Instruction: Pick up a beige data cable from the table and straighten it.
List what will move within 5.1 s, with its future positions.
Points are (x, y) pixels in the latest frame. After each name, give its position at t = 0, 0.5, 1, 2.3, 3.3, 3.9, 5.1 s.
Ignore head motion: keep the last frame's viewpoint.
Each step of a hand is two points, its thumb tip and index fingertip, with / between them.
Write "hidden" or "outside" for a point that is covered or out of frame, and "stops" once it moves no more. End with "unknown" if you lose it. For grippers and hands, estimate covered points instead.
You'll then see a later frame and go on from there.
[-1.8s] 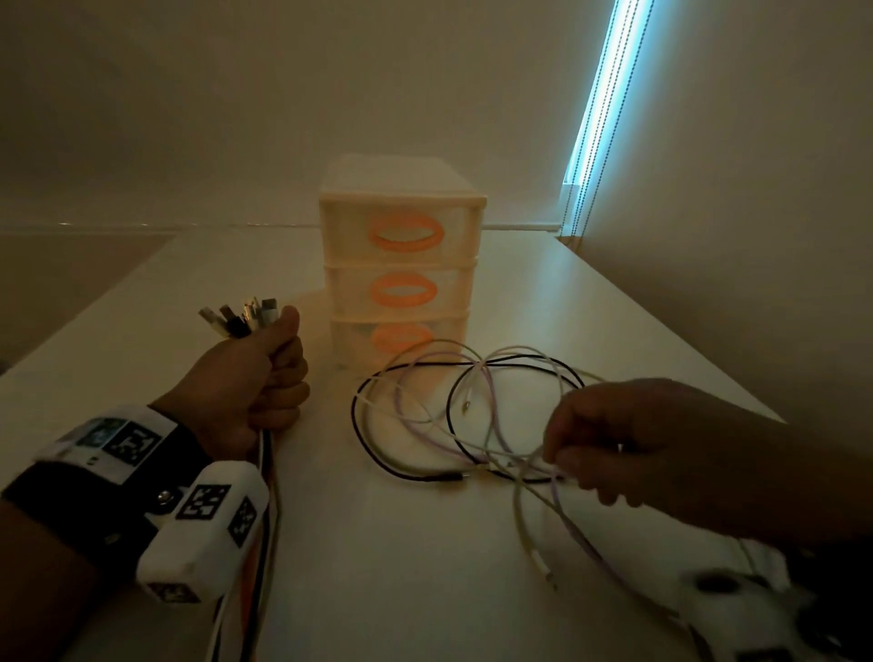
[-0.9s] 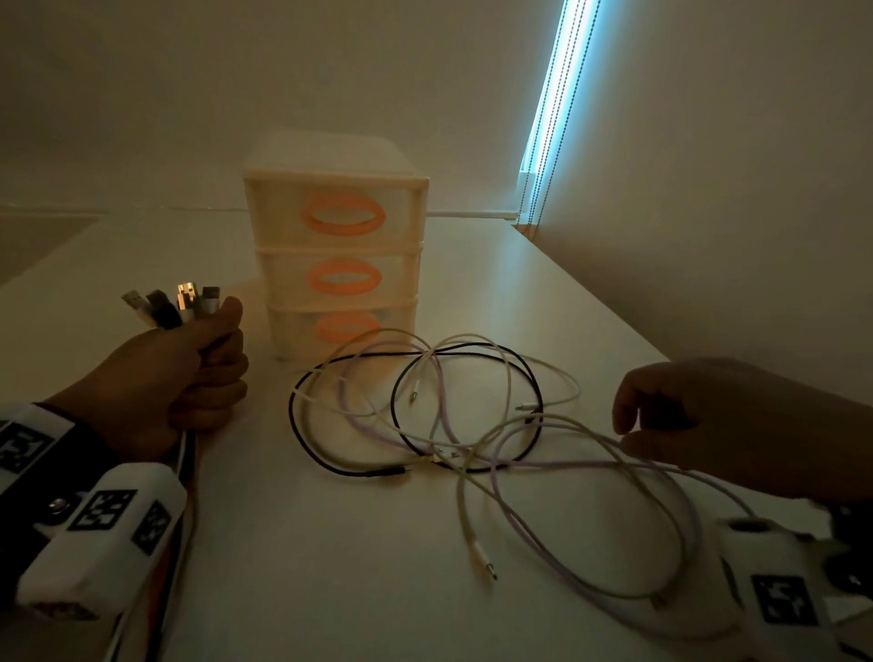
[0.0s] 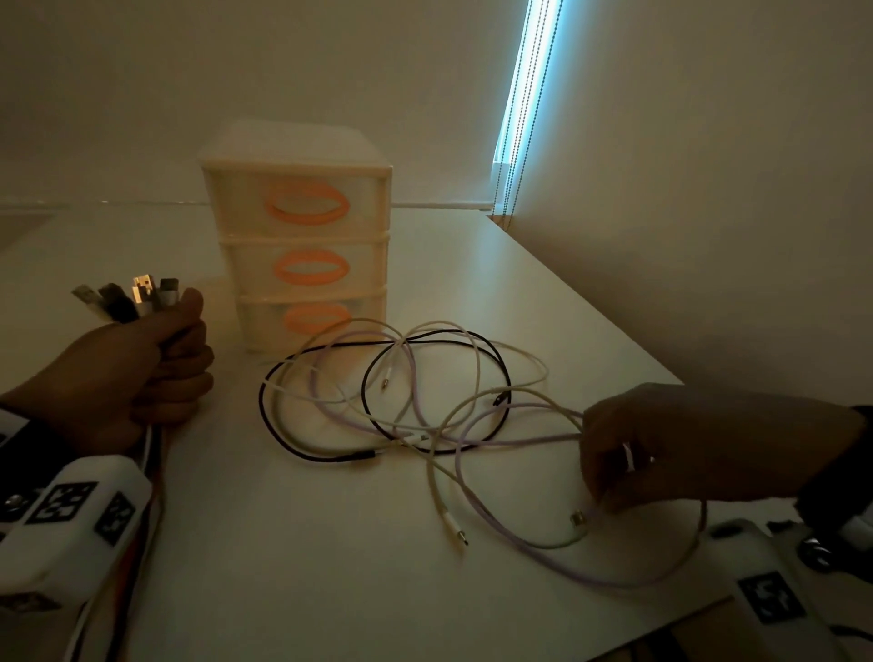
bundle of data cables: (153, 440) (151, 436) (147, 437) (175, 450) (141, 451) (133, 440) (96, 406)
beige data cable: (525, 403) (469, 370) (425, 389) (190, 409) (240, 321) (217, 317) (199, 339)
left hand: (205, 284)/(163, 346) (200, 288)/(165, 348) (190, 280)/(214, 347) (236, 307)/(222, 356) (203, 290)/(226, 347) (191, 275)/(192, 312) (95, 245)/(131, 278)
right hand: (613, 534)/(620, 528) (513, 423)/(515, 420) (421, 236)/(389, 216) (215, 441)/(228, 400) (256, 310)/(268, 314) (194, 329)/(181, 318) (244, 358)/(232, 395)

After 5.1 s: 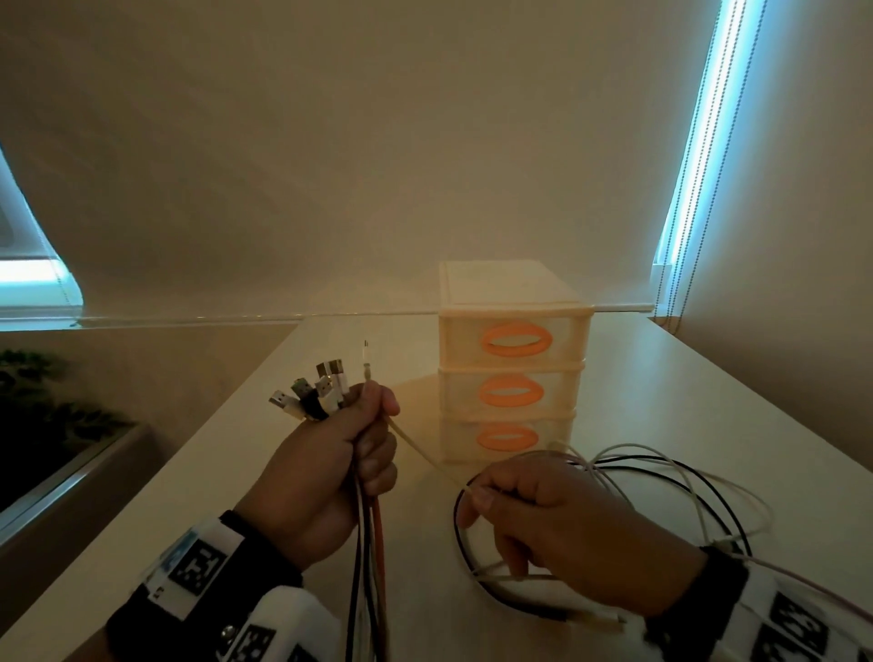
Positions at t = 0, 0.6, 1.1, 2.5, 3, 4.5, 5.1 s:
bundle of data cables: (368, 519) (373, 508) (378, 503) (369, 504) (352, 490) (390, 503) (382, 529)
beige data cable: (430, 460) (414, 482) (430, 452) (422, 447) (419, 451) (439, 452) (425, 445)
left hand: (378, 385)/(397, 411) (406, 397)/(419, 431) (397, 387)/(411, 428) (382, 384)/(393, 417) (367, 379)/(367, 406) (399, 385)/(407, 413) (381, 384)/(389, 406)
right hand: (475, 487)/(465, 523) (511, 449)/(531, 476) (453, 504)/(463, 527) (460, 501)/(448, 519) (491, 489)/(490, 519) (460, 493)/(449, 516) (498, 488)/(484, 514)

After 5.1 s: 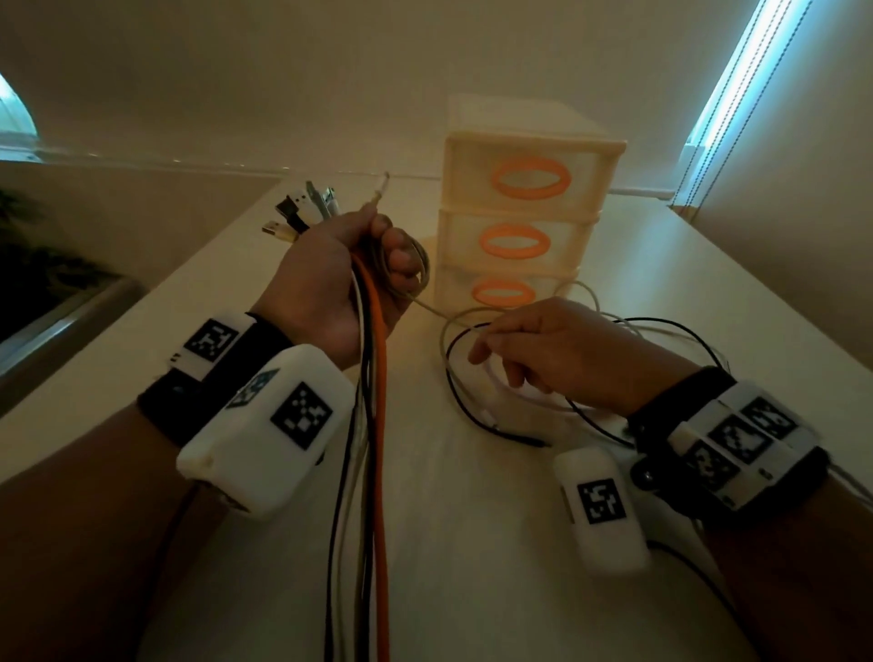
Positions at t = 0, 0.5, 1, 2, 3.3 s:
bundle of data cables: (371, 355) (372, 352) (391, 368) (367, 358) (377, 365)
beige data cable: (420, 280) (450, 288) (438, 292) (431, 277) (425, 306)
left hand: (375, 211)/(383, 229) (419, 205)/(403, 241) (411, 233)/(424, 268) (388, 203)/(389, 228) (393, 228)/(401, 249)
right hand: (491, 330)/(473, 353) (535, 281)/(546, 319) (455, 355)/(456, 384) (498, 351)/(498, 382) (492, 335)/(487, 367)

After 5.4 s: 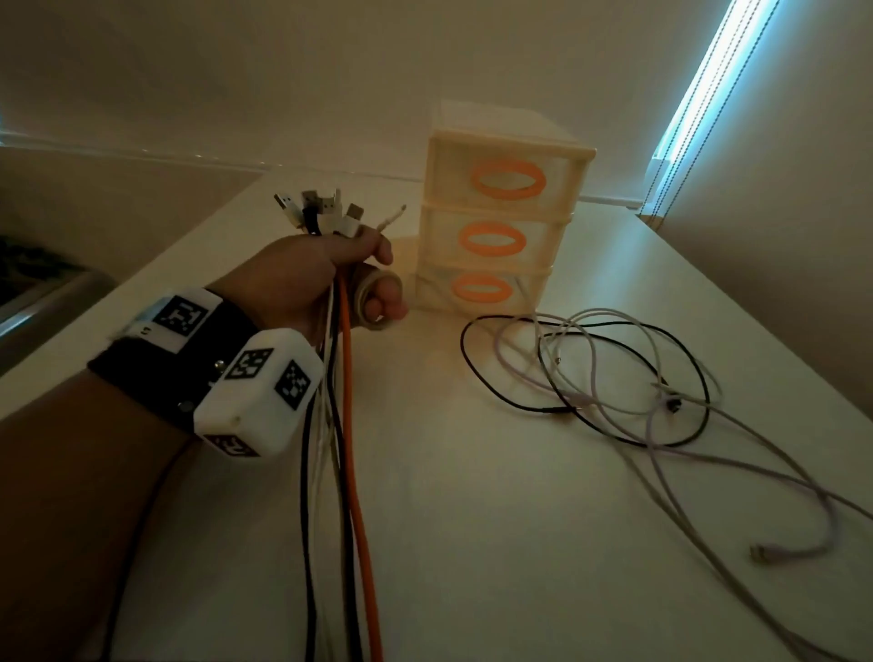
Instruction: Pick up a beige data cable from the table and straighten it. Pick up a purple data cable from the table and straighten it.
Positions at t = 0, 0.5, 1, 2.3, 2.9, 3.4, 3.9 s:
bundle of data cables: hidden hidden hidden (301, 361) (343, 344) (375, 383) (377, 396)
beige data cable: hidden hidden hidden (501, 429) (481, 426) (450, 397) (451, 407)

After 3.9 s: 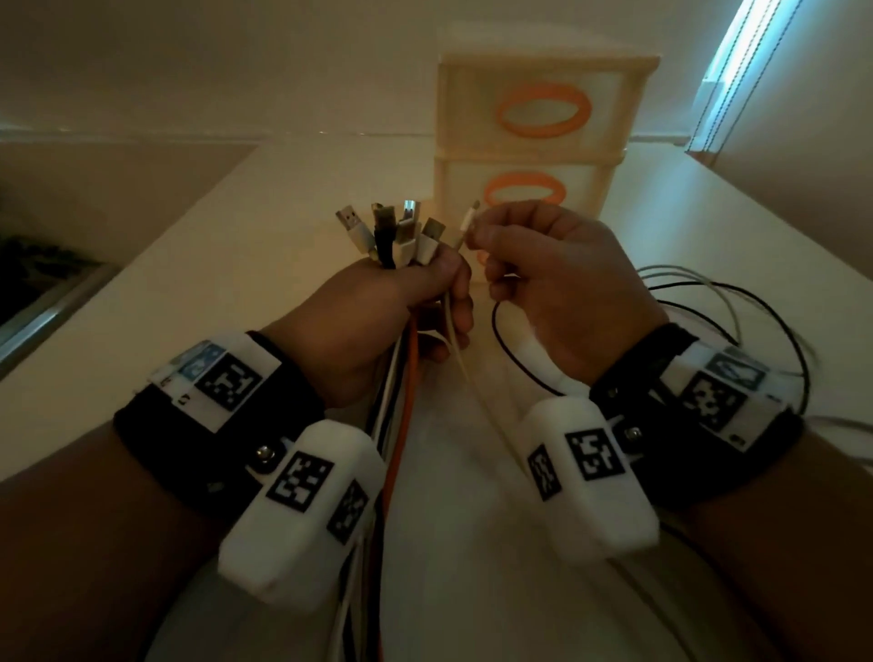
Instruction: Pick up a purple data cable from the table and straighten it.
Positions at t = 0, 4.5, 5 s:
bundle of data cables: (396, 396) (339, 339) (353, 280)
beige data cable: (484, 403) (356, 362) (371, 454)
right hand: (480, 237)/(477, 232) (216, 102)/(241, 109) unknown

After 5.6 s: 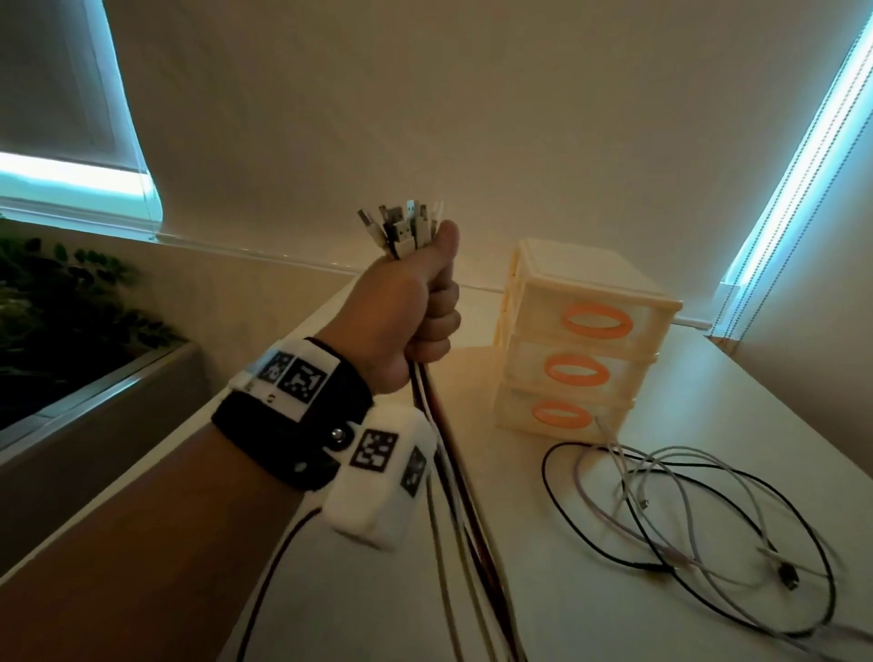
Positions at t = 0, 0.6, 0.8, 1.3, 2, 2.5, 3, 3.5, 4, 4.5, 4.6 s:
purple data cable: (703, 573) (703, 573) (703, 573) (703, 573) (703, 573) (703, 573) (703, 573) (703, 573) outside (789, 621) (779, 589)

